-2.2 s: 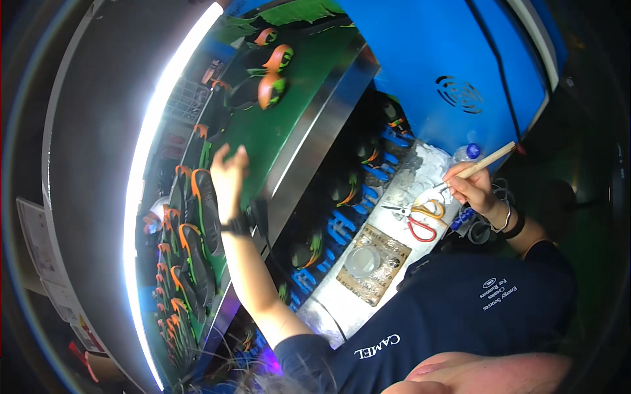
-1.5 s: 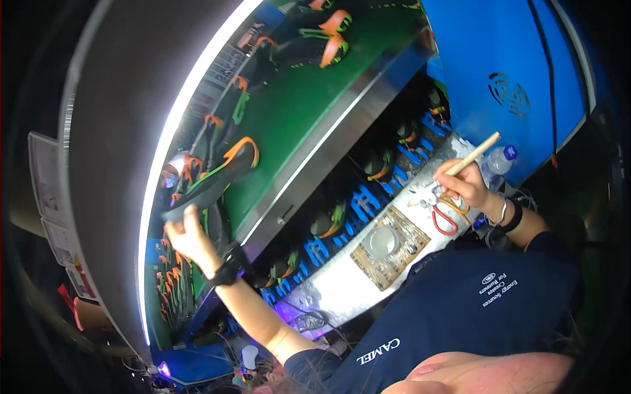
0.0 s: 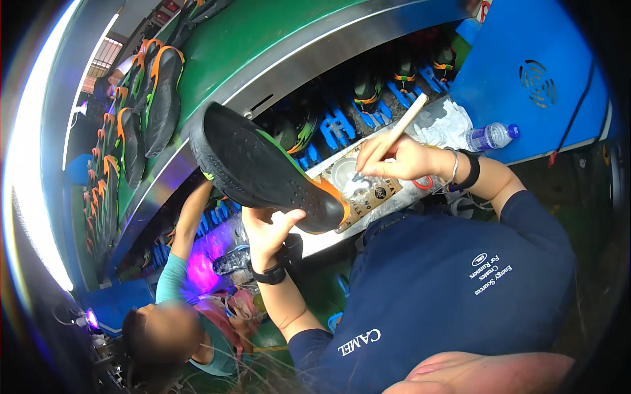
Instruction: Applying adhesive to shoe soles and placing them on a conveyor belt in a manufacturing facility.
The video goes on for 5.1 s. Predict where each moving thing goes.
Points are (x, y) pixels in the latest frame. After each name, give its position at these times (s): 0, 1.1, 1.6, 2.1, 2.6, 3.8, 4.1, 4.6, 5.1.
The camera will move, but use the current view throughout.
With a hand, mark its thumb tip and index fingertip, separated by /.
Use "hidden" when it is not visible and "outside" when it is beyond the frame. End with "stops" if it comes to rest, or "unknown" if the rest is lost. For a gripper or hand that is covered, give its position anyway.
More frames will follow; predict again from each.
wooden-handled adhesive brush: (392, 137) (402, 155) (407, 153) (406, 146) (396, 116) (505, 131) (486, 128) (516, 129) (503, 133)
black sole with orange heel: (266, 172) (258, 158) (271, 157) (296, 153) (323, 158) (378, 14) (464, 16) outside outside
left hand: (304, 213)/(272, 180) (311, 205)/(286, 179) (314, 203)/(287, 174) (317, 189)/(279, 149) (341, 197)/(307, 153) (313, 57)/(294, 25) (395, 78)/(365, 25) outside outside
right hand: (369, 174)/(364, 170) (373, 184)/(372, 181) (380, 184)/(376, 179) (377, 174)/(376, 173) (360, 138)/(360, 137) (474, 136)/(472, 130) (451, 130)/(449, 123) (493, 120)/(488, 111) (491, 126)/(485, 122)

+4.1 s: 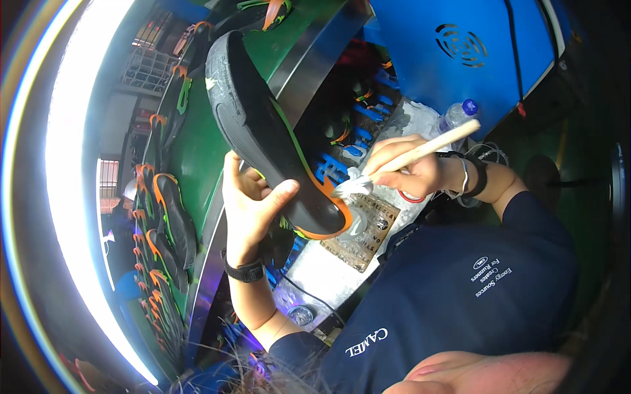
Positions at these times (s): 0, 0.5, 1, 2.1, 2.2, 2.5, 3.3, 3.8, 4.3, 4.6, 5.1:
wooden-handled adhesive brush: (414, 155) (457, 121) (455, 123) (447, 123) (446, 123) (421, 126) (380, 170) (336, 177) (351, 193) (349, 201) (335, 208)
black sole with orange heel: (273, 143) (198, 122) (232, 37) stops
black sole with orange heel: hidden hidden hidden (177, 92) (174, 93) (201, 155) (358, 247) (335, 262) (323, 292) hidden hidden
left hand: (296, 182)/(257, 144) (193, 128)/(219, 116) (223, 47)/(236, 68) (146, 119)/(152, 116) (145, 130)/(152, 126) (191, 254)/(188, 225) (329, 312)/(335, 266) (309, 258)/(337, 239) (295, 286)/(310, 273) unknown
right hand: (377, 181)/(372, 176) (427, 131)/(419, 124) (439, 125)/(432, 123) (428, 128)/(423, 125) (426, 129)/(421, 126) (396, 144)/(388, 135) (391, 199)/(357, 172) (347, 201)/(328, 187) (345, 212)/(348, 207) (347, 214)/(348, 209) (329, 231)/(327, 228)

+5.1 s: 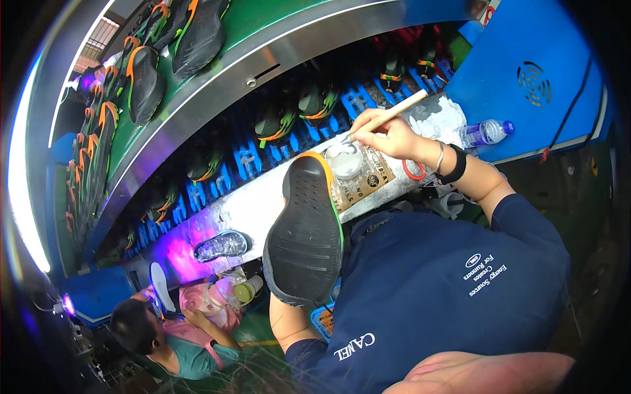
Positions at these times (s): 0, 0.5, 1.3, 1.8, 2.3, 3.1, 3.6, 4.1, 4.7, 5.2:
wooden-handled adhesive brush: (380, 120) (365, 130) (380, 120) (379, 115) (382, 150) (379, 115) (480, 96) (524, 138) (515, 128) (506, 125)
black sole with orange heel: hidden hidden (325, 228) (320, 228) (315, 218) (313, 212) (289, 128) hidden hidden outside
right hand: (358, 140)/(356, 137) (346, 149)/(339, 142) (354, 140)/(352, 139) (350, 134)/(351, 132) (351, 177)/(351, 174) (350, 131)/(346, 132) (463, 97)/(456, 91) (515, 130)/(511, 126) (505, 121)/(500, 118) (487, 115)/(482, 112)

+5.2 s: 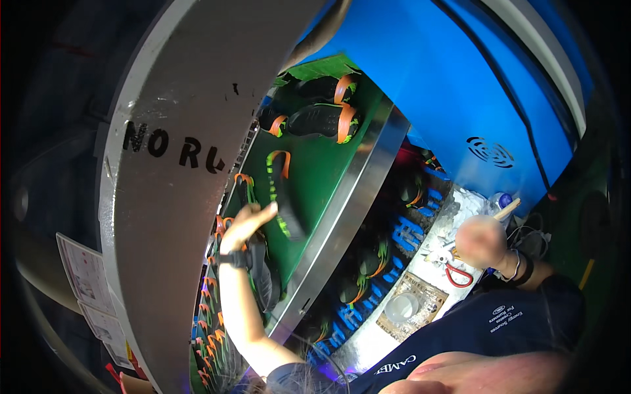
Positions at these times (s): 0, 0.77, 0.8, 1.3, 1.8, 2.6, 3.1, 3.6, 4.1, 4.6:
wooden-handled adhesive brush: (488, 225) (416, 273) (413, 275) (406, 285) (393, 302) (394, 295) (390, 306) (409, 326) (388, 295) (407, 266)
black sole with orange heel: (283, 195) (315, 352) (319, 357) (349, 377) (360, 375) (362, 375) (366, 365) (353, 361) (355, 368) (333, 358)
left hand: (275, 208)/(262, 210) (300, 347)/(324, 322) (308, 352)/(333, 329) (355, 373)/(373, 356) (353, 366)/(370, 351) (353, 356)/(366, 343) (355, 345)/(363, 331) (342, 342)/(344, 325) (345, 345)/(348, 328) (320, 336)/(321, 314)
right hand: (464, 238)/(460, 237) (408, 287)/(411, 284) (406, 288)/(409, 285) (404, 294)/(408, 291) (384, 318)/(384, 315) (384, 310)/(382, 308) (380, 323)/(380, 321) (397, 348)/(394, 348) (376, 310)/(375, 311) (395, 278)/(391, 279)

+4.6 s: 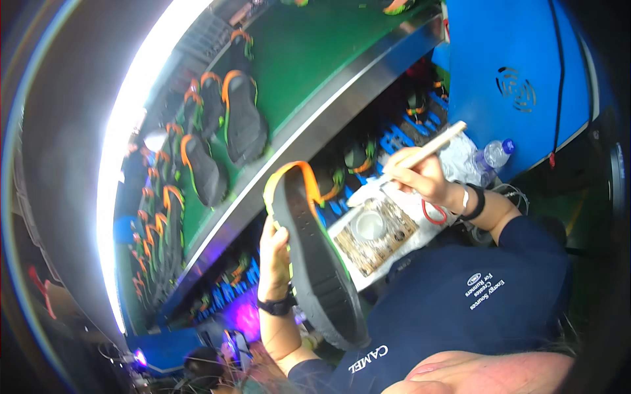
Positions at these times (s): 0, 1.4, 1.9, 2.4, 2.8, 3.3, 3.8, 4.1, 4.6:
wooden-handled adhesive brush: (412, 161) (459, 146) (387, 198) (379, 212) (379, 205) (381, 188) (374, 201) (383, 211) (383, 203)
black sole with orange heel: (314, 256) outside stops
black sole with orange heel: (244, 118) (228, 111) (296, 289) (336, 288) (328, 271) (276, 240) (275, 237) (263, 246) (282, 236)
left hand: (285, 230)/(286, 204) (230, 145)/(181, 142) (251, 312)/(219, 279) (306, 301)/(311, 279) (336, 290)/(329, 269) (318, 266)/(299, 248) (319, 265)/(300, 247) (314, 265)/(286, 250) (313, 264)/(292, 240)
right hand: (394, 172)/(388, 173) (444, 151)/(440, 153) (378, 210)/(379, 209) (375, 220)/(376, 217) (377, 218)/(377, 214) (366, 211)/(365, 208) (355, 223)/(352, 221) (364, 233)/(361, 231) (364, 225)/(360, 223)

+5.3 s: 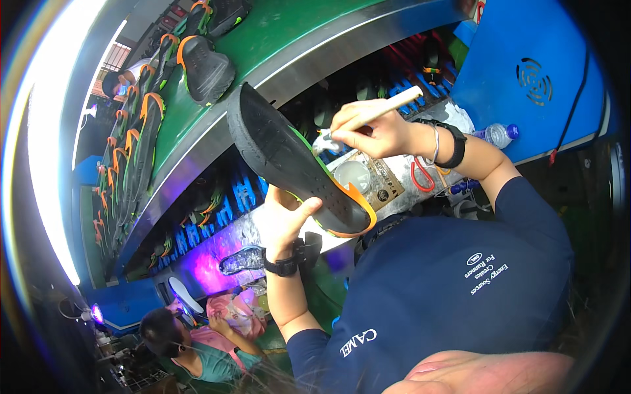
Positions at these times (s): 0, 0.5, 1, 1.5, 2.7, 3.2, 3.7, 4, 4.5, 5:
wooden-handled adhesive brush: (370, 116) (371, 115) (536, 129) (529, 152) (468, 144) (372, 157) (375, 143) (378, 142) (369, 143) (384, 130)
black sole with orange heel: (296, 165) (307, 165) (347, 1) hidden hidden hidden hidden hidden hidden hidden
black sole with orange heel: hidden hidden hidden hidden (270, 7) (296, 239) (299, 242) (316, 237) (320, 239) (331, 234)
left hand: (319, 200)/(294, 166) (325, 198)/(301, 163) outside outside outside (268, 213)/(308, 201) (280, 223)/(311, 214) (284, 208)/(313, 199) (292, 198)/(318, 192) (305, 193)/(326, 187)
right hand: (342, 136)/(338, 135) (343, 132)/(341, 132) (522, 123)/(516, 115) (521, 146)/(516, 143) (441, 149)/(440, 146) (365, 166)/(367, 165) (361, 155)/(362, 156) (357, 158)/(354, 154) (350, 160)/(346, 155) (359, 149)/(359, 149)

